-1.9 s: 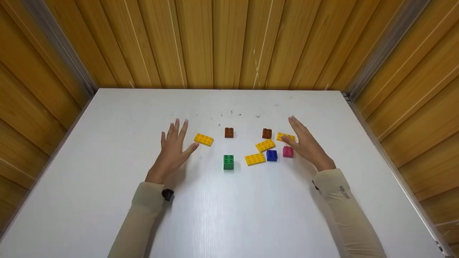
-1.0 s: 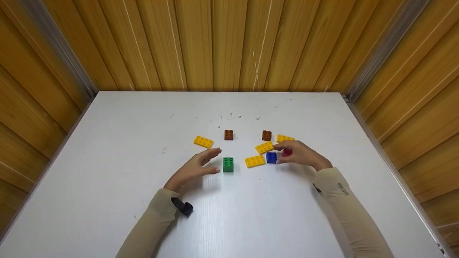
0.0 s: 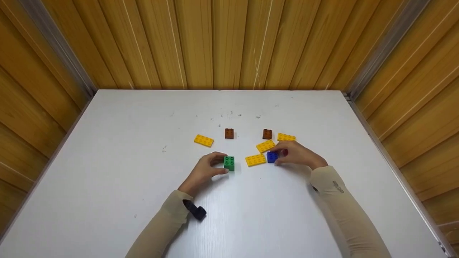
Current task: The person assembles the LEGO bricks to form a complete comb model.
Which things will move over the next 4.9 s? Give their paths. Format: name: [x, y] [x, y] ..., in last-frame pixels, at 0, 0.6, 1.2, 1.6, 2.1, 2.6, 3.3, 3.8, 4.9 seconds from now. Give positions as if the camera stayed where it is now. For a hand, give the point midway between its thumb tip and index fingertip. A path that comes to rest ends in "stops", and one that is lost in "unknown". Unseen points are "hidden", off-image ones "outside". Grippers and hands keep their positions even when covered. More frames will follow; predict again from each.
blue square brick: [273, 156] [271, 155] [264, 152] [258, 150] [248, 150] [239, 152] [230, 156] stops
right hand: [276, 160] [276, 158] [269, 155] [262, 154] [253, 153] [242, 155] [235, 159] stops

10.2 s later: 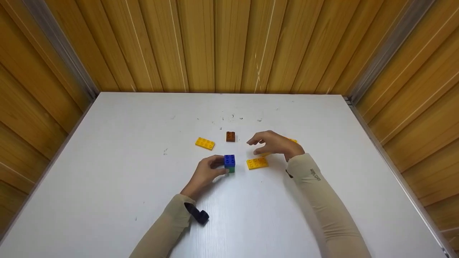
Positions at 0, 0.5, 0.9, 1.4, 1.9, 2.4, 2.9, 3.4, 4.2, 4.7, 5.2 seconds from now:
flat yellow brick: [264, 154] [264, 154] [264, 154] [264, 154] [264, 149] [265, 149] [263, 149] [260, 148] [253, 147] [249, 146] [246, 146]
right hand: [255, 152] [263, 152] [267, 152] [270, 152] [269, 154] [268, 154] [266, 154] [264, 153] [256, 153] [253, 153] unknown

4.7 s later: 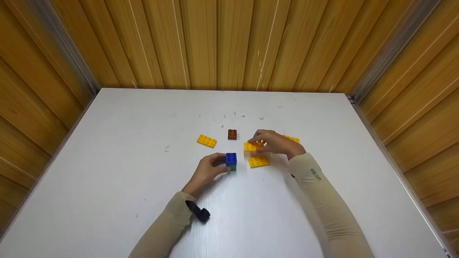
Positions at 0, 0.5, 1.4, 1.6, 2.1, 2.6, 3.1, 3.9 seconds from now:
flat yellow brick: [253, 146] [250, 147] [244, 147] [242, 148] [238, 152] [237, 154] stops

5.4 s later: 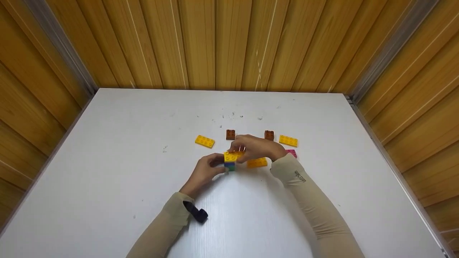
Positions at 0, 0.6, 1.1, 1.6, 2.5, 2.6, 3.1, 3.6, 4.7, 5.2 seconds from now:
right hand: [237, 161] [237, 161] [237, 160] [239, 157] [239, 141] [239, 139] [238, 136] [236, 136] [236, 142] [237, 142]

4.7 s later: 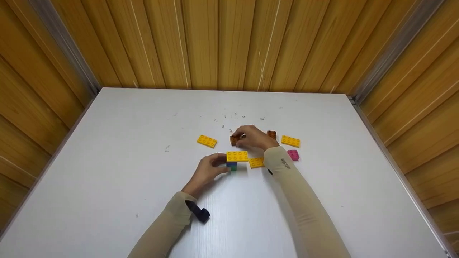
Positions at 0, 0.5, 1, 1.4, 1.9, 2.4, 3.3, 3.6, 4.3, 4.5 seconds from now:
brown square brick: [235, 140] [236, 141] [238, 141] [238, 140] [239, 138] [236, 139] [231, 145] [232, 148] [231, 152] [231, 152]
right hand: [238, 142] [239, 143] [241, 143] [241, 142] [241, 142] [238, 143] [236, 149] [235, 151] [234, 155] [234, 155]

